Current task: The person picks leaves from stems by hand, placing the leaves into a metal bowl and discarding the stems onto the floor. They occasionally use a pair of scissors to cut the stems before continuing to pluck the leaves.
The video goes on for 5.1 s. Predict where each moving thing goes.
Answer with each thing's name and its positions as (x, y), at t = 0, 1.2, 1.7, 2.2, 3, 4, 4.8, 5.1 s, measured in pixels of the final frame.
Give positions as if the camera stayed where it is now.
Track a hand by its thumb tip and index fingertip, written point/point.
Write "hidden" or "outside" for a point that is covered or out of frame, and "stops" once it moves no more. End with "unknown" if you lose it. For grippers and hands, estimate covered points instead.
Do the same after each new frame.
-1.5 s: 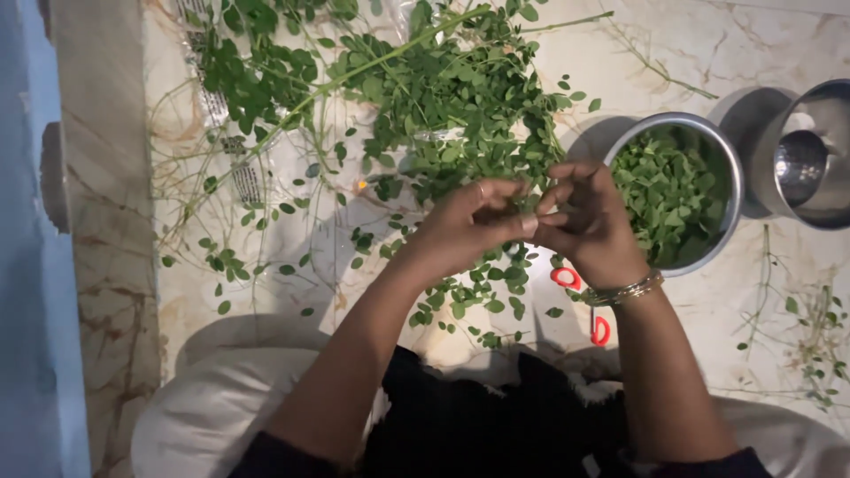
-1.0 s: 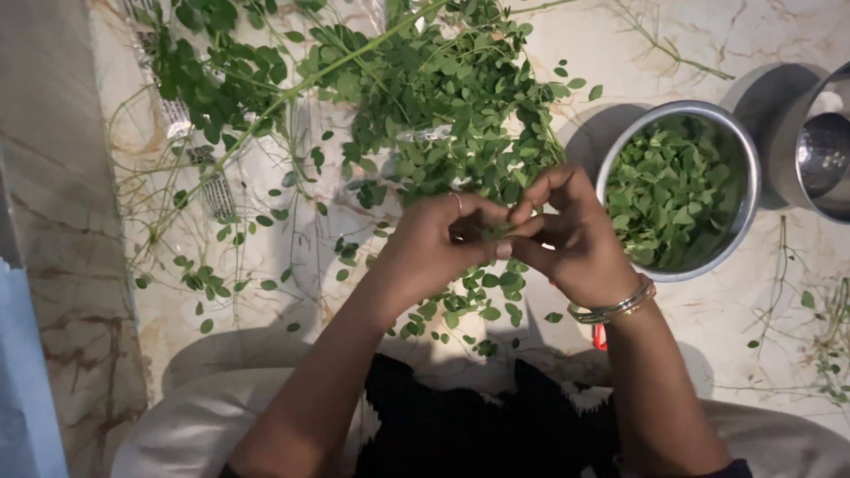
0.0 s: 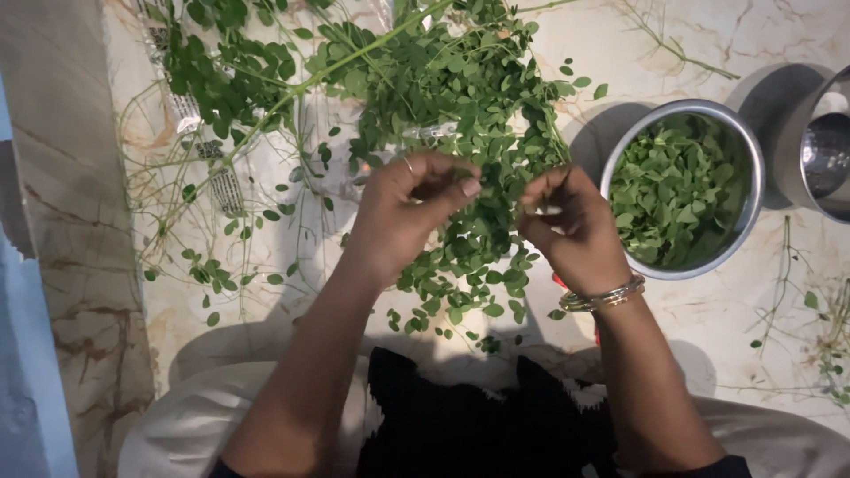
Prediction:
small leafy sprig: hidden hidden (506, 215) (497, 212) (483, 213) hidden hidden hidden
left hand: (474, 190)/(473, 179) (446, 278)/(447, 271) (491, 220)/(492, 218) (482, 194)/(481, 205) (478, 190)/(485, 199) (434, 238)/(433, 181) (428, 189)/(410, 206) (425, 195)/(423, 192)
right hand: (520, 221)/(531, 194) (614, 189)/(615, 176) (532, 229)/(525, 203) (501, 237)/(512, 203) (499, 215)/(489, 222) (494, 232)/(506, 185) (553, 215)/(550, 198) (515, 199)/(520, 187)

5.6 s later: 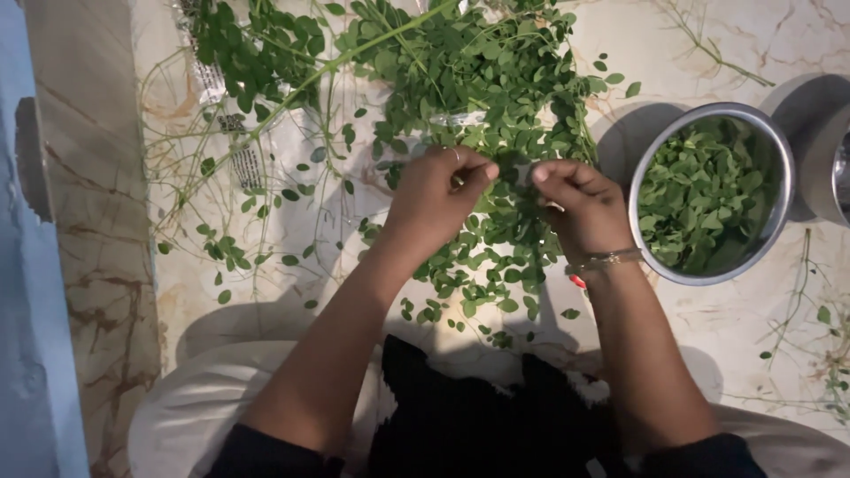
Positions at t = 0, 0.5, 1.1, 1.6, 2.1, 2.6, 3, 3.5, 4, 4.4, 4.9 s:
left hand: (497, 172)/(490, 171) (479, 177)/(476, 175) (474, 163)/(473, 160) (477, 145)/(484, 152) (295, 93)/(310, 132) (410, 161)/(411, 141) (444, 191)/(453, 152) (437, 183)/(447, 162) (465, 124)/(470, 111) (469, 116)/(476, 113) (280, 101)/(219, 26)
right hand: (543, 178)/(542, 171) (536, 177)/(537, 168) (560, 173)/(562, 161) (536, 182)/(537, 169) (565, 170)/(566, 160) (545, 160)/(550, 150) (476, 152)/(479, 140) (510, 131)/(512, 119) (523, 112)/(519, 105) (509, 131)/(507, 121) (476, 129)/(478, 115)

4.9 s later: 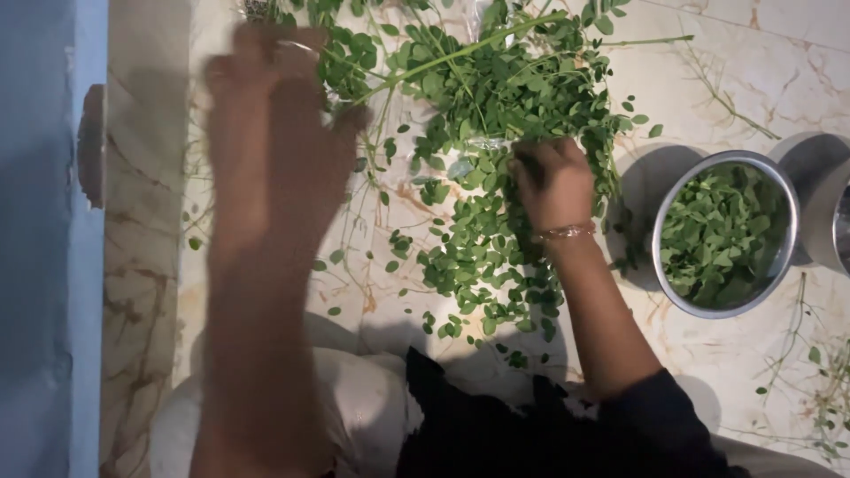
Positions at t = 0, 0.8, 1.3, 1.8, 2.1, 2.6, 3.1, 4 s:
small leafy sprig: hidden (574, 205) (591, 226) (579, 224) (581, 223) (584, 235) (583, 225) hidden
left hand: (361, 117)/(319, 44) (555, 191)/(554, 174) (593, 226)/(574, 224) (571, 227)/(558, 231) (575, 229)/(567, 233) (574, 237)/(579, 235) (567, 236)/(565, 231) (345, 114)/(309, 57)
right hand: (516, 159)/(520, 146) (601, 214)/(613, 190) (599, 228)/(630, 215) (666, 205)/(694, 189) (601, 231)/(596, 210) (664, 198)/(666, 196) (620, 220)/(623, 207) (597, 222)/(604, 192)

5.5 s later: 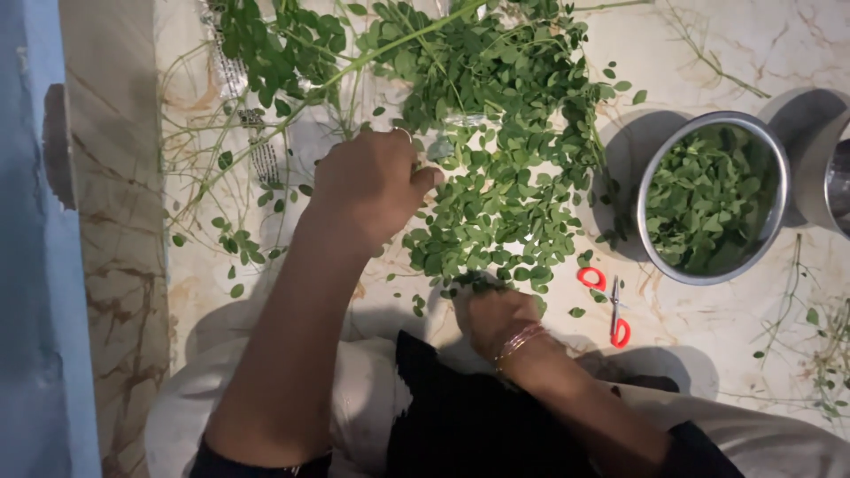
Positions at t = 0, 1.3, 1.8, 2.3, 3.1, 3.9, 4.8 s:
red-handled scissors: (611, 304) (611, 304) (611, 304) (614, 312) (618, 322) (662, 348) (662, 348)
left hand: (438, 173)/(404, 178) (497, 182)/(497, 189) (471, 184)/(468, 188) (458, 201)/(434, 202) (420, 237)/(398, 223) (450, 247)/(432, 236) (525, 249)/(535, 234)
right hand: (477, 314)/(477, 307) (546, 303)/(543, 288) (521, 342)/(514, 332) (549, 291)/(537, 275) (598, 303)/(592, 297) (537, 283)/(540, 268) (565, 246)/(563, 232)

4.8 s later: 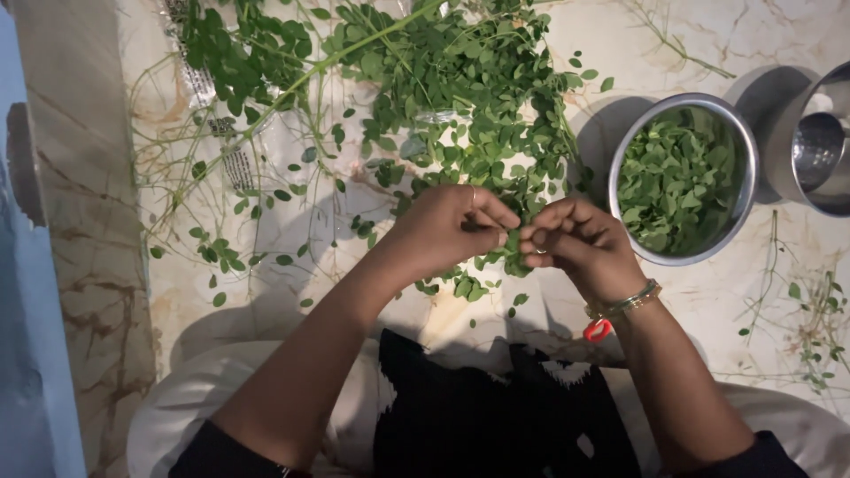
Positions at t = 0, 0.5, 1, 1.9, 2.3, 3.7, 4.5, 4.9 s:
small leafy sprig: (514, 240) (503, 215) (494, 230) (511, 238) (515, 220) hidden hidden hidden
left hand: (502, 239)/(511, 224) (484, 219)/(500, 190) (489, 232)/(486, 220) (485, 204)/(480, 200) (520, 225)/(504, 212) (345, 176)/(349, 176) (385, 174)/(366, 167) (396, 156)/(384, 156)
right hand: (544, 235)/(541, 221) (531, 239)/(532, 213) (498, 256)/(503, 247) (528, 234)/(535, 222) (522, 235)/(523, 209) (503, 334)/(504, 329) (444, 271)/(433, 244) (468, 257)/(452, 241)

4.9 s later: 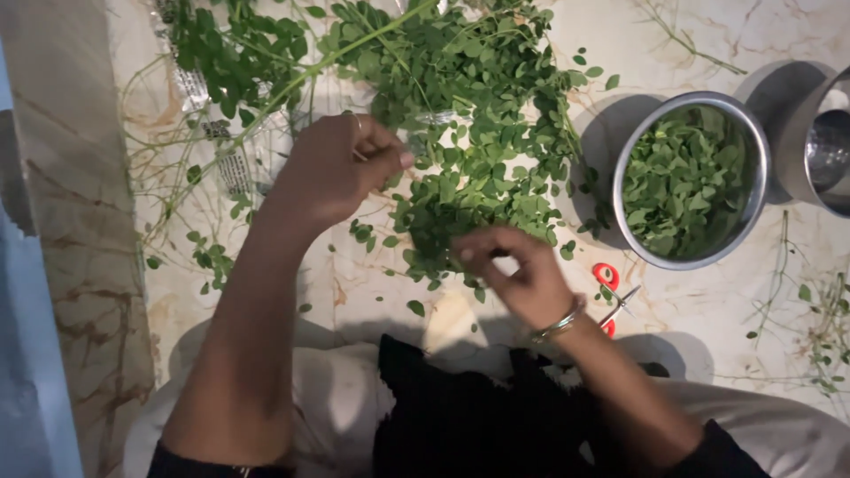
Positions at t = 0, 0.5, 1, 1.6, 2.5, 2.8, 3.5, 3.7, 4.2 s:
long leafy green branch: (313, 70) (313, 70) (313, 70) (313, 70) (313, 70) (313, 70) (331, 70) (332, 62) (307, 49)
left hand: (406, 160)/(395, 160) (420, 217)/(402, 220) (391, 167)/(397, 162) (392, 181)/(391, 162) (417, 176)/(394, 176) (392, 133)/(389, 152) (308, 197)/(283, 189) (333, 176)/(307, 176) (332, 112)/(321, 68)
right hand: (478, 262)/(462, 245) (513, 223)/(504, 193) (504, 227)/(499, 205) (503, 230)/(499, 212) (498, 232)/(493, 214) stops

